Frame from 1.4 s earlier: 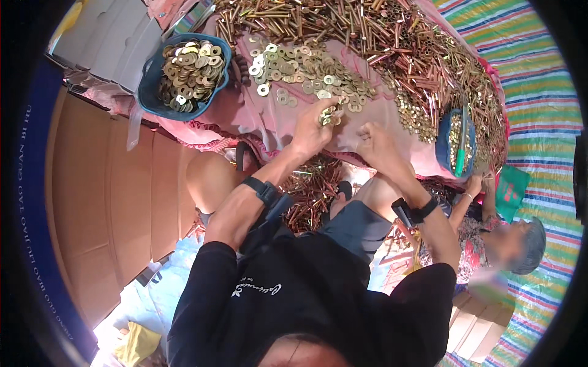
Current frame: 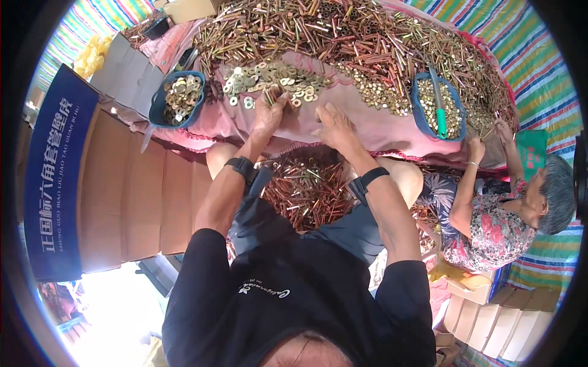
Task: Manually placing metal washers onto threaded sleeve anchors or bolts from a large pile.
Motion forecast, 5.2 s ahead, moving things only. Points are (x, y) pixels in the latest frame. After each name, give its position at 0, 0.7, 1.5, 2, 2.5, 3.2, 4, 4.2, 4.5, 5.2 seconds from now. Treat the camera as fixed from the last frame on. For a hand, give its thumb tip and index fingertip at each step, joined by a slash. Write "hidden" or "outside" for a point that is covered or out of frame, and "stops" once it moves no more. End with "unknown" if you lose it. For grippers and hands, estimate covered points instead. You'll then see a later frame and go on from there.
bunch of gold threaded bolts: (271, 96) (279, 107) (279, 118) (289, 119) stops
left hand: (288, 92)/(289, 94) (291, 103)/(292, 100) (294, 110)/(295, 107) (298, 113)/(299, 107) (295, 118)/(298, 103) (298, 118)/(299, 103) (300, 113)/(300, 105) stops
right hand: (316, 131)/(321, 117) (318, 136)/(323, 124) (368, 99)/(374, 97) (329, 98)/(324, 92) (303, 94)/(295, 82) (301, 96)/(294, 90) (299, 103)/(300, 95) (298, 99)/(297, 93) (297, 97)/(294, 88) (293, 102)/(296, 91)

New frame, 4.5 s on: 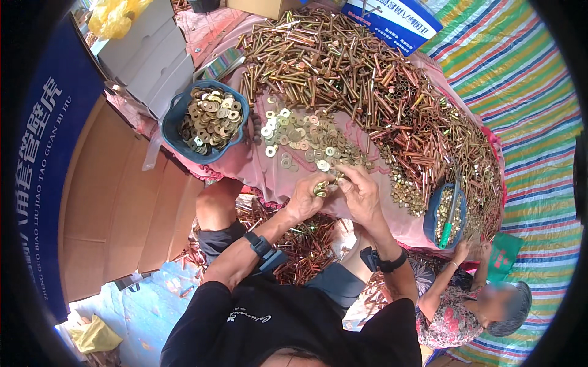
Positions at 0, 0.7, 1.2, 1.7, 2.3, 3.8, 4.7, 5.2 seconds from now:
bunch of gold threaded bolts: (322, 188) (320, 186) (317, 189) (321, 192) (310, 184) (325, 192) (325, 184) (324, 184)
right hand: (341, 180)/(340, 167) (335, 183)/(341, 170) (334, 187)/(341, 179) (335, 190)/(341, 180) (352, 183)/(353, 179) (345, 180)/(344, 186) (383, 147)/(386, 141) (369, 201)/(372, 191)

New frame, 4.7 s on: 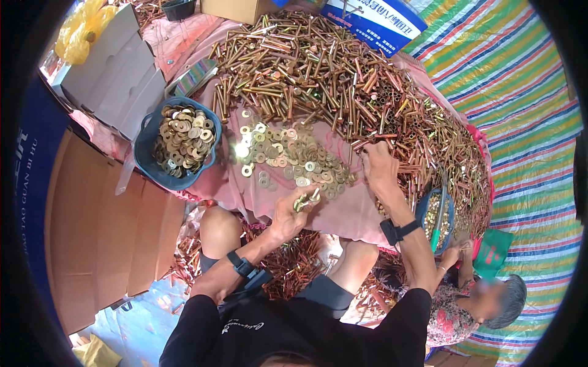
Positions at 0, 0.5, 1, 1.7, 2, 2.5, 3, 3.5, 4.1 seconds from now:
copper-colored anchor sleeve: hidden (350, 204) (343, 172) (311, 196) (311, 196) (318, 198) stops
right hand: (365, 156)/(368, 150) (353, 212)/(356, 201) (335, 184)/(357, 153) (378, 190)/(380, 186) (371, 186)/(376, 185) (330, 199)/(328, 190) (330, 197)/(329, 182) (331, 194)/(333, 177) (330, 197)/(325, 187)

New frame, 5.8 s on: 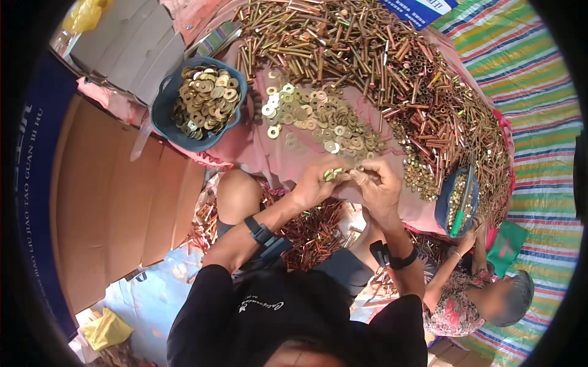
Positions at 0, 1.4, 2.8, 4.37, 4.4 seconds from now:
left hand: (346, 177)/(349, 168) (342, 171)/(349, 153) (340, 174)/(351, 165) (340, 173)/(346, 168) (340, 173)/(346, 168)
right hand: (353, 172)/(363, 167) (372, 149)/(377, 141) (347, 171)/(348, 160) (361, 157)/(369, 140) (360, 158)/(374, 136)

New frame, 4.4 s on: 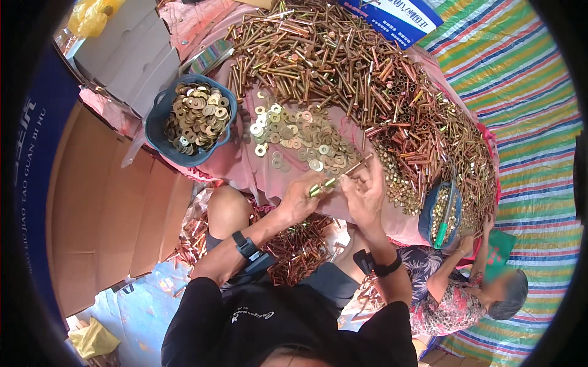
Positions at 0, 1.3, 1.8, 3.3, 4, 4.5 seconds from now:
bunch of gold threaded bolts: (319, 189) (310, 189) (312, 191) (307, 188) (311, 180) (314, 187)
copper-colored anchor sleeve: (357, 165) (322, 181) (325, 182) (336, 191) hidden hidden
flat metal washer: hidden hidden hidden hidden (359, 153) (327, 177)
left hand: (326, 190)/(332, 185) (323, 188)/(327, 176) (319, 189)/(327, 176) (324, 187)/(327, 177) (325, 183)/(328, 162) (325, 190)/(330, 175)
right hand: (345, 176)/(358, 155) (366, 167)/(362, 163) (350, 178)/(345, 165) (344, 190)/(346, 184) (360, 154)/(362, 151) (333, 174)/(329, 181)

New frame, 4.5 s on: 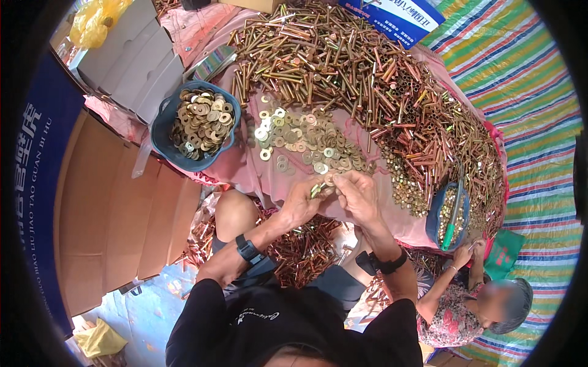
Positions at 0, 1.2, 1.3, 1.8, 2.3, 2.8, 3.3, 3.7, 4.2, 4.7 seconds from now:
copper-colored anchor sleeve: hidden hidden hidden hidden (382, 145) (379, 150) (354, 161) (328, 183) (323, 184) (322, 183)
right hand: (336, 177)/(332, 184) (379, 150)/(380, 133) (379, 150)/(380, 130) (378, 140)/(379, 122) (383, 166)/(382, 159) (377, 156)/(386, 154) (349, 174)/(368, 148) (335, 190)/(339, 174) (388, 187)/(389, 184) (389, 166)/(392, 164)

